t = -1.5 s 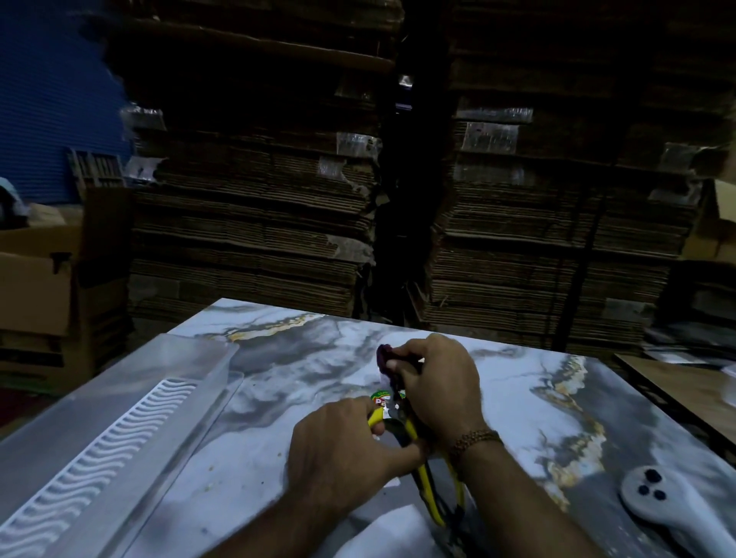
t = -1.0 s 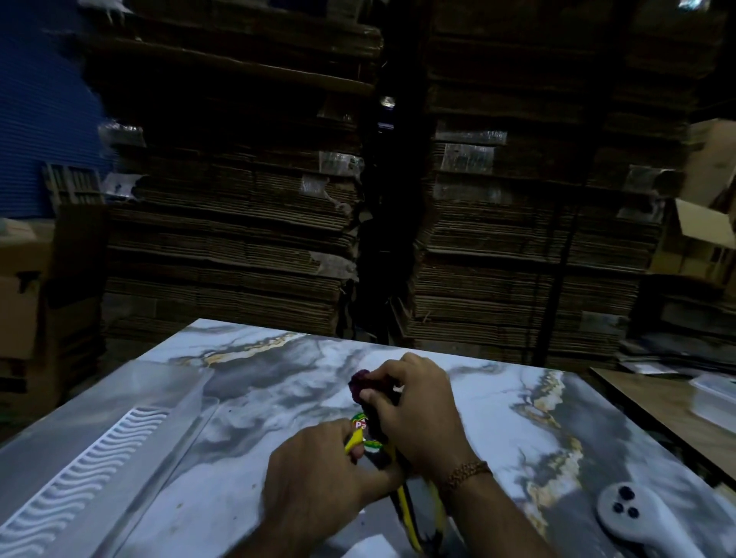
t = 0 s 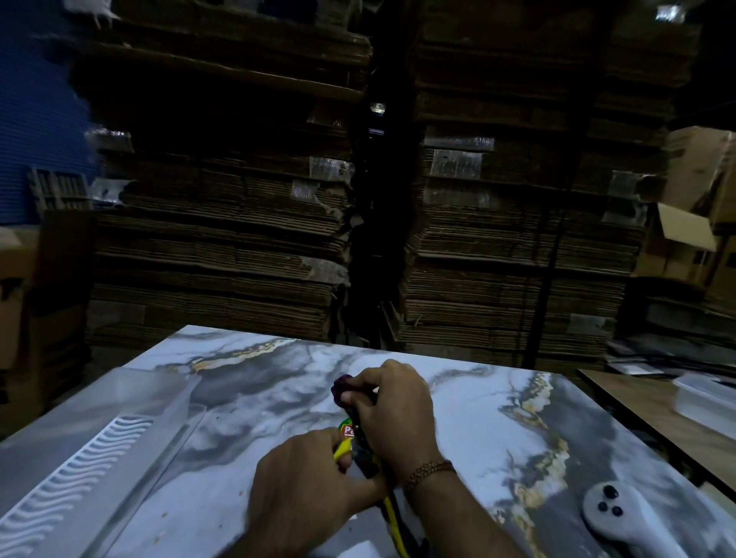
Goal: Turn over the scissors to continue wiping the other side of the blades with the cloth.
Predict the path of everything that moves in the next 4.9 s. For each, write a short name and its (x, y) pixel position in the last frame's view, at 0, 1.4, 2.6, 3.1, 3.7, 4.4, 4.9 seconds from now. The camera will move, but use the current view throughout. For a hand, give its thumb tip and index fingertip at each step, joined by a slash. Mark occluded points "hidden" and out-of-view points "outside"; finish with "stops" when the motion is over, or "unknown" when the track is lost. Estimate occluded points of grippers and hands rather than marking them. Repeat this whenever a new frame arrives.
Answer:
yellow-handled scissors: (363, 463) (368, 453) (363, 451) (364, 453) (361, 445) (374, 451) (378, 457)
dark maroon cloth: (348, 394) (361, 399) (389, 398) (381, 396) (383, 403) (392, 394) (430, 368)
left hand: (396, 463)/(340, 473) (400, 447)/(324, 455) (391, 445)/(327, 465) (392, 449)/(327, 466) (390, 445)/(336, 457) (409, 459)/(351, 464) (404, 463)/(363, 466)
right hand: (344, 385)/(349, 377) (362, 395)/(367, 389) (388, 374)/(394, 376) (380, 376)/(387, 378) (386, 383)/(387, 388) (396, 369)/(393, 375) (448, 326)/(454, 316)

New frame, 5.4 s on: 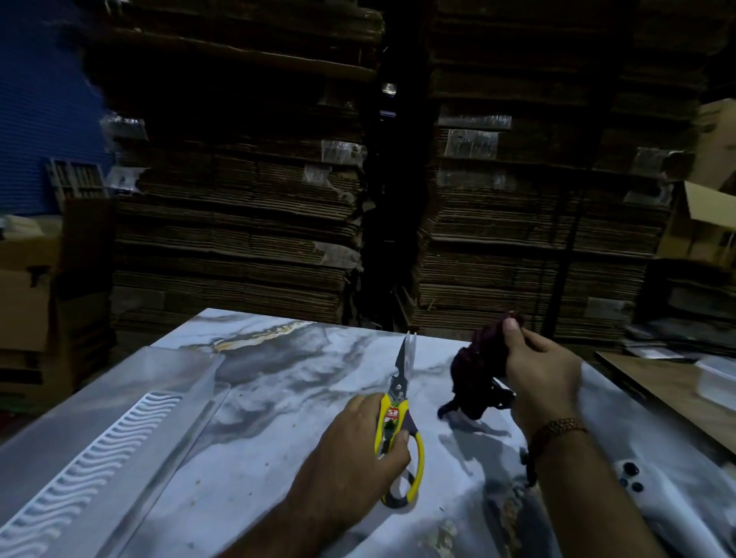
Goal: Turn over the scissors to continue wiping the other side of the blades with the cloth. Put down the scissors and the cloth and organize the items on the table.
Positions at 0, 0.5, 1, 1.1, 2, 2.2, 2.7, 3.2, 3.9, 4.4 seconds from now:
yellow-handled scissors: (397, 423) (399, 424) (415, 432) (407, 425) (365, 412) (358, 409) (365, 411) (360, 429) (140, 392) (110, 474)
dark maroon cloth: (480, 370) (391, 368) (441, 364) (444, 367) (419, 382) (399, 372) (411, 376) (452, 388) (507, 474) (460, 478)
left hand: (405, 429)/(399, 421) (412, 425)/(407, 392) (423, 447)/(407, 442) (419, 442)/(402, 439) (399, 415)/(397, 411) (389, 412)/(402, 408) (403, 392)/(412, 417) (398, 431)/(398, 422) (145, 394)/(107, 393) (116, 470)/(122, 402)
right hand: (505, 315)/(504, 322) (403, 347)/(420, 336) (451, 328)/(453, 331) (455, 330)/(458, 334) (435, 346)/(418, 360) (419, 348)/(392, 363) (409, 353)/(400, 364) (452, 346)/(457, 348) (388, 428)/(420, 395) (263, 439)/(293, 408)

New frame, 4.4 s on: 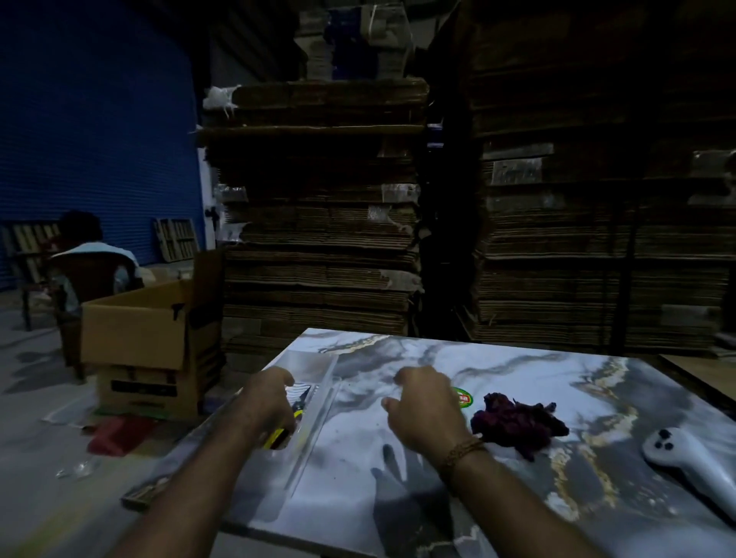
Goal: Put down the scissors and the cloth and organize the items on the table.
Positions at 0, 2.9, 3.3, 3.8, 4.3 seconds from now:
long clear plastic box: (282, 431) (256, 467) (258, 456) stops
left hand: (293, 419)/(287, 382) (272, 395)/(276, 387) (277, 391)/(275, 393) (280, 389)/(268, 367) (291, 386)/(276, 371)
right hand: (384, 394)/(397, 380) (287, 391)/(333, 369) (291, 403)/(326, 384) (286, 410)/(333, 381) (311, 372)/(343, 356)

